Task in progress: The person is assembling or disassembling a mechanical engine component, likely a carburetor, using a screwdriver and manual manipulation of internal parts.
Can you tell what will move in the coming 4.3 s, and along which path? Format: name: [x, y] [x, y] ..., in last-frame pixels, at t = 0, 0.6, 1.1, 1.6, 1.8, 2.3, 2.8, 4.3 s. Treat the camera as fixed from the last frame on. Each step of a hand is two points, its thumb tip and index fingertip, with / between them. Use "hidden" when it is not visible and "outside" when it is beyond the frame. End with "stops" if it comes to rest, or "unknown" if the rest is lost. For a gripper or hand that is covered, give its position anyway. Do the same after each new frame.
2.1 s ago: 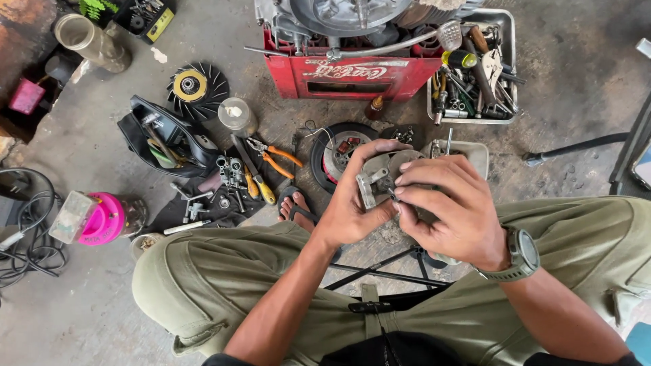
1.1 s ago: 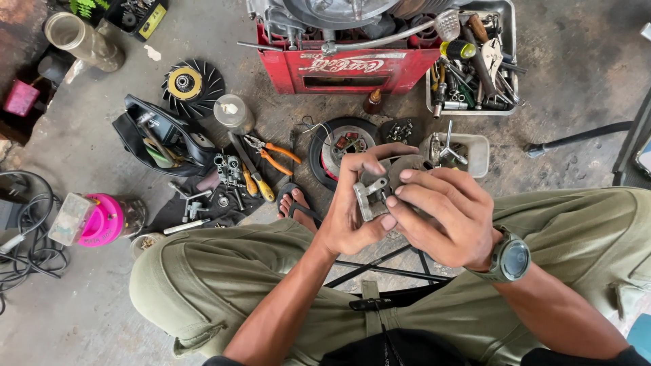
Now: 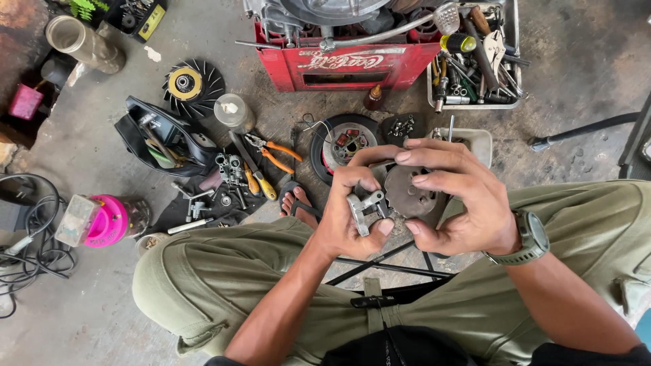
grey metal engine part with round plate: [399, 196] [406, 201] [406, 208] [407, 211] [410, 208] [410, 206] [409, 205] [405, 209]
left hand: [401, 225]/[378, 184] [399, 228]/[378, 191] [405, 239]/[391, 202] [392, 239]/[381, 199] [392, 232]/[380, 195] [388, 229]/[377, 193] [388, 230]/[376, 193] [392, 234]/[381, 196]
right hand: [403, 221]/[412, 180] [404, 227]/[422, 180] [412, 228]/[428, 192] [411, 245]/[425, 191] [410, 241]/[425, 187] [406, 239]/[427, 185] [405, 238]/[429, 186] [407, 242]/[426, 191]

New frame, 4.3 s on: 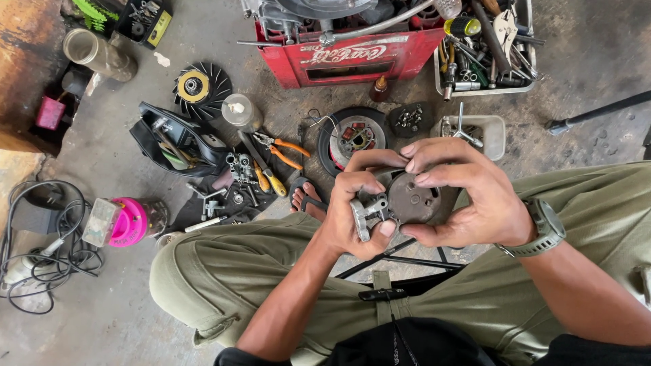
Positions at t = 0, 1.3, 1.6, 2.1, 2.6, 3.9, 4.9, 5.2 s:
grey metal engine part with round plate: [403, 200] [401, 200] [402, 201] [401, 199] [404, 200] [404, 201] [362, 137] [361, 136]
left hand: [389, 225]/[378, 188] [392, 223]/[378, 188] [393, 224]/[379, 187] [395, 221]/[380, 187] [397, 228]/[380, 194] [398, 230]/[379, 195] [349, 147]/[340, 132] [354, 150]/[345, 131]
right hand: [407, 233]/[423, 181] [412, 242]/[431, 170] [412, 240]/[431, 173] [413, 240]/[430, 174] [413, 237]/[429, 178] [413, 235]/[424, 184] [434, 102]/[430, 96] [421, 121]/[420, 124]

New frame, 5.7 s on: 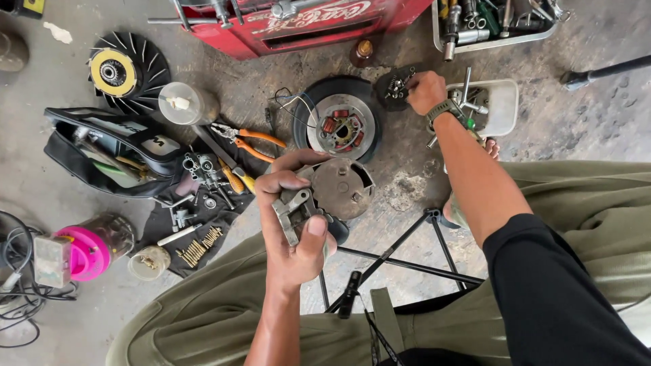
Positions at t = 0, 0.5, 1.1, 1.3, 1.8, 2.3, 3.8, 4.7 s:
grey metal engine part with round plate: [328, 193] [327, 188] [340, 189] [349, 198] [392, 300] outside outside outside
small silver screw: hidden hidden hidden hidden hidden [462, 338] hidden [415, 359]
left hand: [316, 217]/[302, 190] [319, 209]/[304, 185] [333, 214]/[318, 184] [343, 222]/[330, 189] [378, 335]/[365, 285] outside outside/[373, 360] outside/[401, 344]
right hand: [413, 90]/[408, 88] [420, 74]/[416, 69] [405, 90]/[407, 80] [413, 86]/[414, 86] [415, 64]/[421, 63] [469, 343]/[477, 333] outside [434, 354]/[428, 355]

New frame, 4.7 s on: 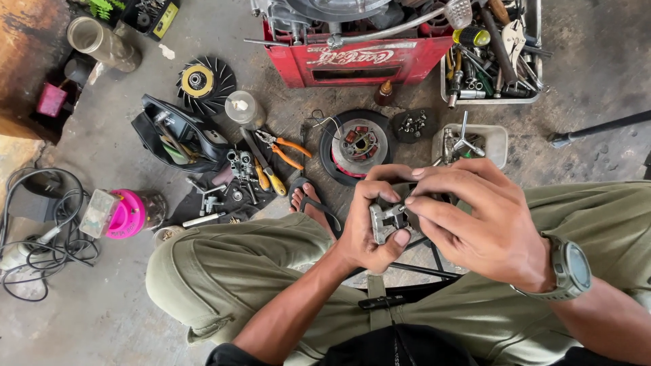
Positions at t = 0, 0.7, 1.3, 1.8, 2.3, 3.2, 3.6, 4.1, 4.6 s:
grey metal engine part with round plate: [393, 213] [403, 210] [404, 209] [411, 208] [401, 204] [401, 204] [404, 203] [403, 205] [398, 204]
small silver screw: [403, 208] [409, 205] [413, 203] [413, 200] [414, 198] [414, 197] [414, 197] hidden hidden
left hand: [404, 231]/[394, 199] [415, 225]/[408, 191] [419, 225]/[408, 192] [427, 221]/[411, 189] [411, 237]/[401, 187] [420, 221]/[401, 185] [414, 220]/[396, 186] [381, 205]/[395, 186] [383, 215]/[386, 185]
right hand: [416, 204]/[412, 204] [422, 207]/[413, 198] [427, 210]/[424, 197] [433, 207]/[429, 198] [419, 202]/[421, 196] [417, 202]/[418, 193] [416, 202]/[428, 195] [418, 209]/[419, 200] [420, 209]/[414, 200]

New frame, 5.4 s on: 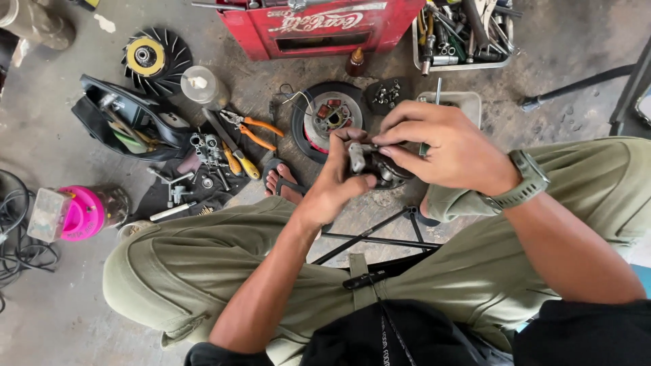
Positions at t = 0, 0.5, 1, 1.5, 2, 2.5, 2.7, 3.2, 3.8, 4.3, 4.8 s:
grey metal engine part with round plate: [376, 165] [372, 162] [347, 156] [350, 168] [354, 162] [356, 167] [355, 167] [356, 167] [360, 167] [367, 173] [368, 176]
long screwdriver with black and yellow handle: hidden hidden hidden [534, 39] [545, 141] [524, 139] [517, 138] [511, 138] [496, 144] [491, 133] [484, 141]
left hand: [372, 181]/[363, 140] [350, 145]/[350, 133] [281, 127]/[326, 123] [311, 124]/[359, 133] [328, 124]/[361, 132] [327, 127]/[362, 134] [326, 127]/[360, 136] [327, 127]/[361, 135] [328, 129]/[364, 136] [340, 133]/[377, 144] [343, 133]/[383, 146]
right hand: [383, 149]/[378, 142] [414, 121]/[390, 115] [432, 131]/[434, 118] [532, 42]/outside [597, 182]/[574, 125] [609, 165]/[569, 102] [602, 160]/[560, 89] [598, 160]/[563, 96] [455, 154]/[472, 125] [436, 164]/[462, 103] [421, 151]/[420, 146]

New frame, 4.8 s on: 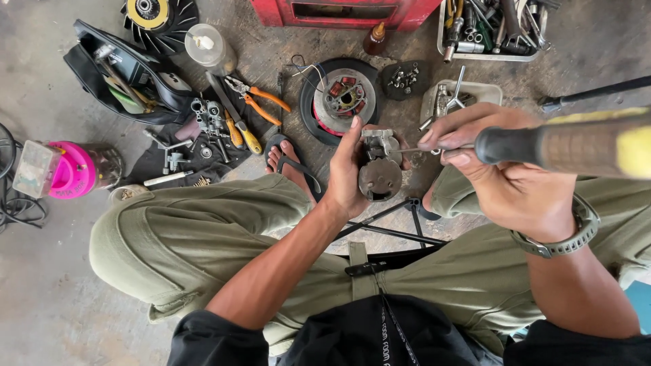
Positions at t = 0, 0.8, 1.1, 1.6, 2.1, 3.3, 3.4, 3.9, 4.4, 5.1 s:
long screwdriver with black and yellow handle: [529, 145] [530, 146] [537, 163] [538, 163] [534, 156] [541, 148] [541, 146] [547, 140] [547, 150] [545, 156]
left hand: [359, 118]/[399, 136] [360, 118]/[399, 138] [361, 119]/[399, 139] [362, 120]/[398, 141] [363, 120]/[399, 141] [358, 119]/[405, 146] [358, 119]/[404, 143] [377, 138]/[402, 142] [370, 131]/[400, 141] [371, 149]/[395, 137]
right hand: [452, 149]/[451, 143] [498, 162]/[486, 119] [474, 171]/[539, 140] [477, 169]/[532, 129] [472, 182]/[529, 116] [496, 162]/[545, 123] [501, 165]/[536, 113] [527, 153]/[522, 114] [528, 165]/[523, 122] [529, 174]/[521, 129]

